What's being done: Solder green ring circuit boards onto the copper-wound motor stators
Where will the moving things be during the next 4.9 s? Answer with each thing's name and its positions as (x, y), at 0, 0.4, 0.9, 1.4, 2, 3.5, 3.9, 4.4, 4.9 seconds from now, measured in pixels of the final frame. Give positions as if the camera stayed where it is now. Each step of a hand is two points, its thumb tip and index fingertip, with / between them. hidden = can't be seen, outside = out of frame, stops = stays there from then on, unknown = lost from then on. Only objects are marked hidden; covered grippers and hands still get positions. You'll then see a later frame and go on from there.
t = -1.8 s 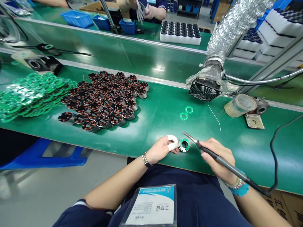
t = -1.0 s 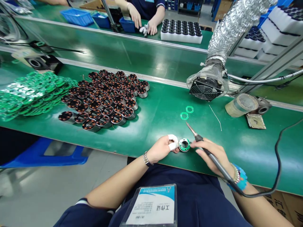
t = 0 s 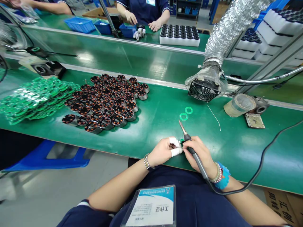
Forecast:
soldering iron: (195, 156) (211, 161) (217, 168) (230, 159) (256, 132) (212, 146) (200, 154) (197, 155) (197, 156)
stator with green ring board: (182, 144) (182, 143) (182, 142) (185, 142) (195, 108) (153, 74) stops
copper-wound motor stator: (142, 95) (142, 95) (142, 95) (142, 95) (142, 95) (141, 97) (168, 135) (173, 147) (176, 153)
green ring circuit board: (183, 117) (183, 117) (183, 117) (183, 117) (183, 117) (205, 141) (190, 148) (184, 149) (185, 149)
left hand: (183, 152)/(179, 150) (180, 148)/(178, 149) (180, 148)/(178, 149) (180, 148)/(178, 150) (182, 122)/(181, 107) (145, 96)/(144, 92) (167, 140)/(171, 137) (175, 155)/(175, 143) (177, 160)/(180, 149)
right hand: (186, 150)/(181, 147) (197, 151)/(192, 147) (201, 162)/(194, 157) (215, 153)/(210, 147) (246, 120)/(249, 114) (208, 146)/(204, 138) (196, 153)/(189, 145) (187, 151)/(185, 145) (189, 152)/(186, 146)

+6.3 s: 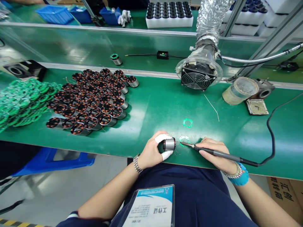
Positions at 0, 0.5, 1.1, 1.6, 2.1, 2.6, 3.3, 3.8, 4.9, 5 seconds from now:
soldering iron: (215, 153) (218, 151) (211, 149) (209, 141) (185, 140) (187, 140) (192, 145) (208, 155) (189, 141) (191, 144)
copper-wound motor stator: (169, 144) (169, 145) (177, 143) (176, 142) (175, 143) (174, 144) (173, 143) (174, 142) stops
green ring circuit board: (184, 141) (184, 141) (192, 140) (193, 136) (175, 141) (175, 142) (174, 141) (175, 141) stops
left hand: (171, 150)/(173, 140) (171, 150)/(172, 140) (178, 150)/(178, 138) (180, 151)/(176, 137) (173, 149)/(172, 136) (175, 143)/(172, 142) (171, 141)/(168, 140) (172, 138)/(168, 138) (169, 137)/(168, 136) (166, 142)/(167, 138)
right hand: (201, 151)/(195, 148) (204, 150)/(201, 143) (196, 142)/(196, 133) (190, 140)/(191, 127) (173, 152)/(171, 136) (175, 151)/(173, 134) (179, 140)/(175, 136) (189, 148)/(182, 144) (176, 146)/(173, 134) (178, 146)/(176, 134)

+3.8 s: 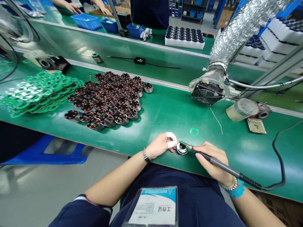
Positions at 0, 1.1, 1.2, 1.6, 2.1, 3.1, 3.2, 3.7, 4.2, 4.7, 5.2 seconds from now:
soldering iron: (216, 162) (196, 149) (198, 152) (198, 154) (193, 152) (217, 162) (217, 162) (199, 152) (201, 158) (196, 158) (218, 168)
left hand: (181, 144)/(177, 143) (178, 143)/(177, 142) (174, 147)/(174, 144) (185, 151)/(182, 150) (184, 149)/(180, 149) (182, 148)/(179, 149) (181, 148)/(179, 149) (180, 148)/(178, 146) (185, 152)/(181, 151) (181, 151)/(179, 151) (180, 149)/(178, 151)
right hand: (198, 154)/(193, 150) (184, 152)/(182, 140) (185, 152)/(185, 141) (186, 152)/(188, 141) (185, 147)/(182, 139) (201, 158)/(196, 154) (202, 158)/(196, 154) (189, 153)/(186, 143) (188, 153)/(187, 144) (187, 151)/(183, 147) (203, 162)/(197, 158)

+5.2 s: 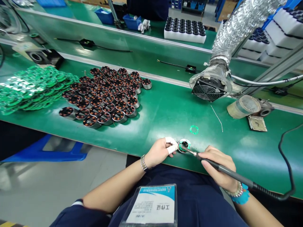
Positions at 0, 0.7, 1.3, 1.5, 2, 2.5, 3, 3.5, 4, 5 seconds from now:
soldering iron: (219, 167) (227, 165) (202, 136) (201, 134) (201, 134) (204, 152) (198, 154) (193, 154) (217, 157) (214, 159)
copper-wound motor stator: (184, 146) (184, 146) (184, 104) (179, 67) (170, 67) stops
copper-wound motor stator: (147, 84) (147, 84) (147, 84) (147, 84) (146, 86) (170, 131) (173, 142) (176, 149) (172, 145) (174, 145)
green ring circuit board: (184, 145) (184, 145) (186, 102) (180, 66) (170, 65) stops
green ring circuit board: (194, 130) (194, 130) (198, 128) (197, 127) (197, 129) (198, 151) (188, 148) (186, 148) (188, 144) (188, 144)
left hand: (179, 147)/(177, 149) (179, 147)/(177, 149) (182, 114)/(180, 98) (179, 77)/(171, 65) (157, 85)/(155, 78) (168, 137)/(174, 136) (174, 151)/(176, 136) (175, 155)/(180, 145) (171, 150)/(177, 140) (173, 150)/(178, 139)
right hand: (204, 161)/(198, 157) (211, 158)/(206, 154) (197, 135)/(193, 129) (198, 135)/(193, 128) (197, 134)/(193, 128) (202, 154)/(193, 149) (188, 149)/(187, 140) (188, 150)/(184, 146) (205, 153)/(201, 150) (201, 155)/(196, 152)

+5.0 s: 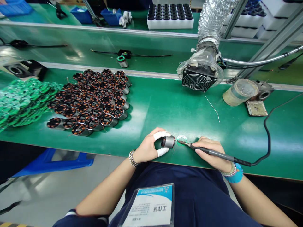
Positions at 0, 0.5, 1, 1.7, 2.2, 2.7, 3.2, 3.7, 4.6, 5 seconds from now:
soldering iron: (210, 152) (220, 149) (260, 120) (205, 143) (202, 143) (196, 136) (183, 136) (189, 135) (202, 151) (204, 146)
green ring circuit board: (181, 140) (181, 140) (181, 140) (189, 138) (189, 135) (182, 135) (174, 139) stops
left hand: (168, 148)/(171, 136) (168, 148)/(171, 136) (167, 148)/(169, 136) (172, 148)/(173, 134) (173, 148)/(174, 134) (173, 147)/(173, 135) (165, 141)/(166, 141) (173, 139)/(170, 139) (169, 138)/(167, 139) (169, 139)/(166, 139)
right hand: (197, 149)/(191, 147) (205, 146)/(201, 142) (249, 111)/(249, 102) (196, 138)/(190, 133) (193, 138)/(189, 130) (179, 144)/(182, 127) (173, 147)/(170, 133) (174, 137)/(172, 128) (187, 146)/(180, 138) (188, 144)/(182, 141)

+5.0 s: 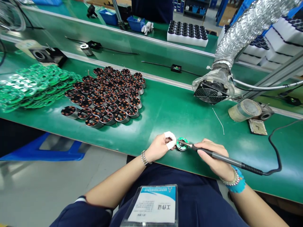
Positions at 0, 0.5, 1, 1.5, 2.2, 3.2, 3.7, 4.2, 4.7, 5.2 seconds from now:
soldering iron: (214, 154) (215, 154) (196, 145) (200, 151) (198, 150) (219, 159) (213, 155) (200, 151) (203, 149) (200, 147)
left hand: (178, 143)/(176, 143) (179, 142)/(175, 143) (178, 142)/(176, 142) (178, 151)/(181, 149) (185, 149)/(182, 147) (182, 145)/(181, 146) (183, 144)/(181, 146) (181, 152)/(180, 151) (188, 146)/(186, 145) (187, 146)/(186, 144)
right hand: (199, 151)/(194, 147) (200, 151)/(195, 147) (185, 149)/(182, 138) (188, 150)/(189, 139) (189, 145)/(186, 138) (203, 153)/(199, 150) (198, 149)/(195, 142) (188, 149)/(190, 139) (191, 147)/(193, 137) (191, 142)/(188, 137)

